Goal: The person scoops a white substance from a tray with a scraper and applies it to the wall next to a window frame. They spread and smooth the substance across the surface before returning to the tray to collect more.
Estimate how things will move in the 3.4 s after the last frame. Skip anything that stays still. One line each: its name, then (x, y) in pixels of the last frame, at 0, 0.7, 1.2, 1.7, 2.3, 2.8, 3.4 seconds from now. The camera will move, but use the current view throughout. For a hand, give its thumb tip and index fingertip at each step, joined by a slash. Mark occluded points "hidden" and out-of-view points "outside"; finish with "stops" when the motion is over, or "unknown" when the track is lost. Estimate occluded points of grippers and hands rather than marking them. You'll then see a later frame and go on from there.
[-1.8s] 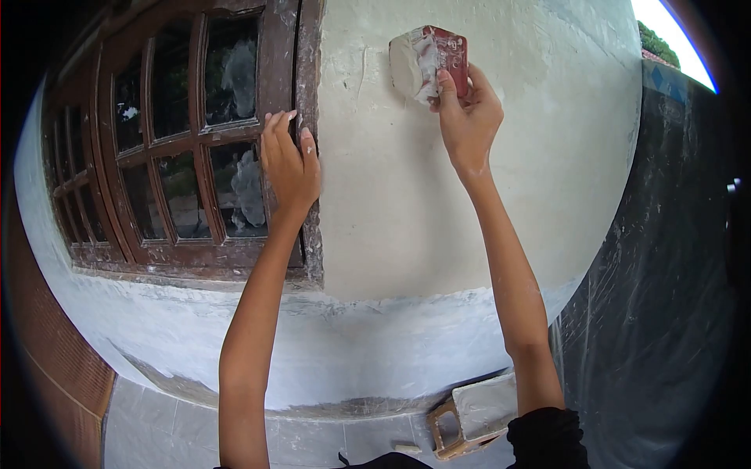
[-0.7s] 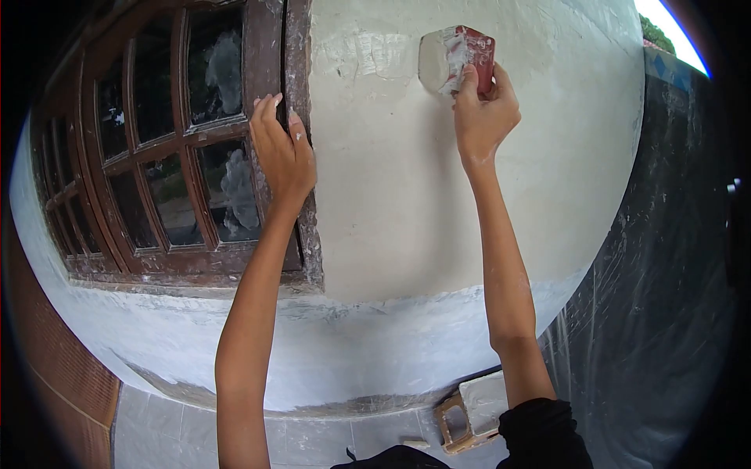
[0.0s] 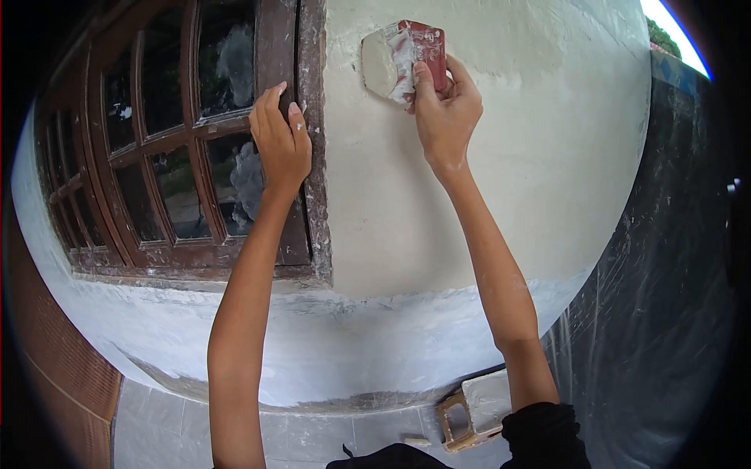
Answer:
red plastic scraper: (404, 62) (396, 49) (449, 63) (449, 56) (502, 70) (465, 43) (417, 61)
right hand: (419, 66)/(425, 60) (411, 57)/(417, 49) (463, 72)/(468, 69) (464, 63)/(468, 56) (507, 79)/(511, 74) (476, 52)/(486, 45) (431, 71)/(440, 62)

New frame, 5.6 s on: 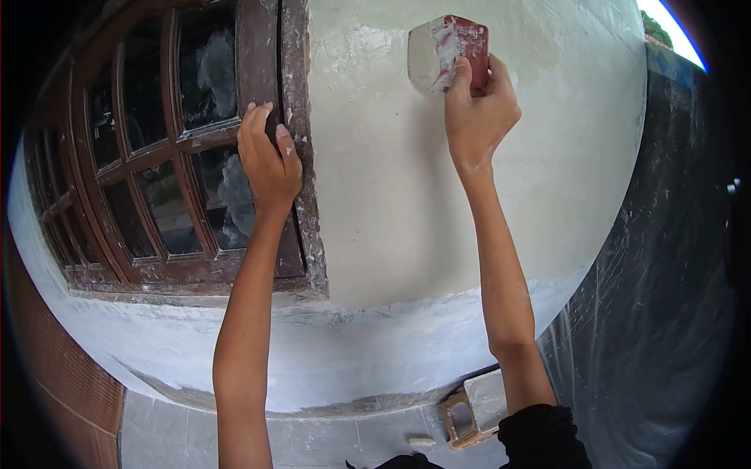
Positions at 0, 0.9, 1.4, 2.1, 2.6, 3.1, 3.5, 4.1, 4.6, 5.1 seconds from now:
red plastic scraper: (448, 53) (478, 51) (498, 66) (493, 51) (462, 48) (371, 56) (393, 38) (463, 52) (499, 47) (475, 47)
right hand: (458, 61)/(467, 53) (481, 58)/(487, 55) (507, 72)/(513, 69) (500, 59)/(504, 57) (487, 57)/(490, 57) (396, 62)/(407, 50) (421, 46)/(431, 38) (469, 64)/(477, 58) (508, 59)/(513, 55) (490, 51)/(497, 49)

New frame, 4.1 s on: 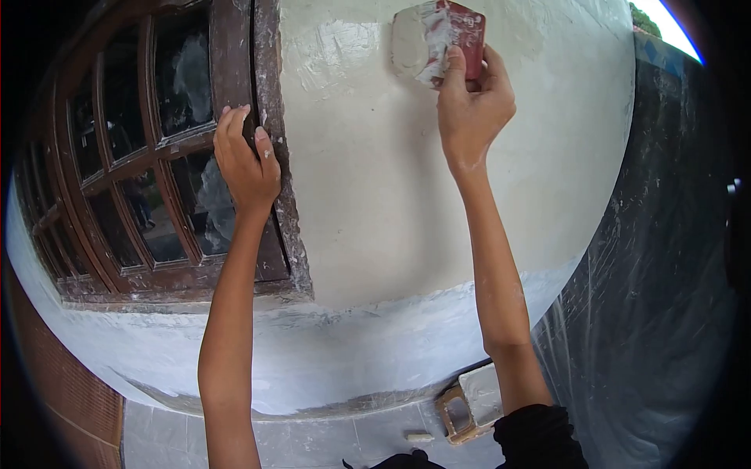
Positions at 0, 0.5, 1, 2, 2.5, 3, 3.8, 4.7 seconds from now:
red plastic scraper: (439, 42) (478, 36) (454, 37) (556, 201) (609, 337) (601, 364) (534, 383) (523, 395)
right hand: (445, 54)/(454, 48) (487, 47)/(493, 43) (469, 40)/(477, 39) (578, 214)/(572, 204) (618, 343)/(615, 338) (607, 368)/(604, 366) (538, 381)/(537, 378) (527, 391)/(523, 390)

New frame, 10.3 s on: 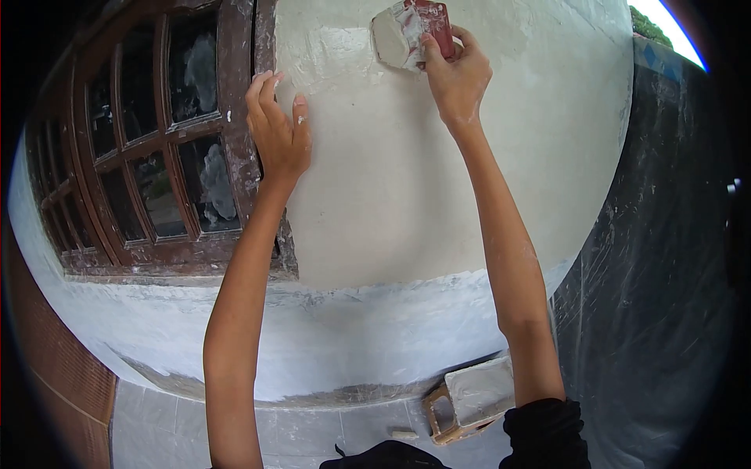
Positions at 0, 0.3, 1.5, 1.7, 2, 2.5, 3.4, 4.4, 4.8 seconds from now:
red plastic scraper: (412, 34) (428, 38) (416, 66) (431, 62) (454, 73) (462, 62) (468, 67) (438, 38) (414, 66)
right hand: (425, 38)/(441, 31) (442, 43)/(459, 36) (429, 72)/(447, 61) (439, 71)/(457, 62) (457, 79)/(475, 69) (473, 70)/(488, 62) (483, 76)/(494, 71) (444, 43)/(463, 34) (433, 74)/(449, 63)

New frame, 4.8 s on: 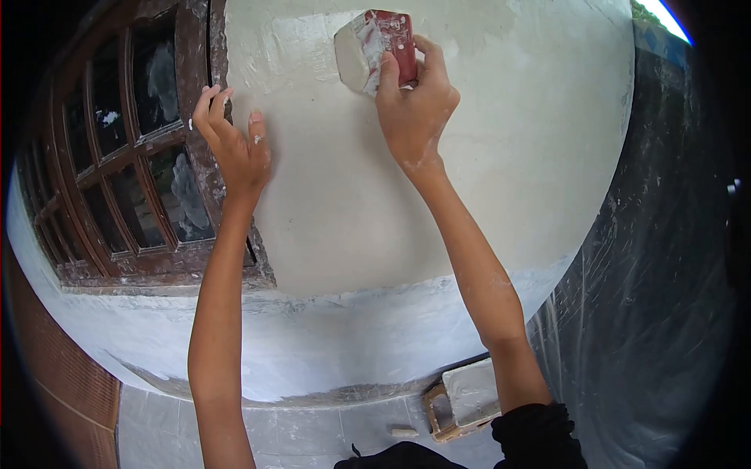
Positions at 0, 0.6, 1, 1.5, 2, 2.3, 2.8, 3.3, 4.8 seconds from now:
red plastic scraper: (375, 50) (449, 47) (407, 55) (480, 54) (473, 37) (491, 44) (449, 57) (446, 21) (405, 45)
right hand: (399, 58)/(418, 43) (447, 52)/(467, 44) (423, 63)/(442, 49) (490, 59)/(501, 55) (487, 45)/(497, 42) (489, 49)/(501, 45) (446, 61)/(466, 53) (441, 28)/(461, 20) (427, 54)/(444, 43)

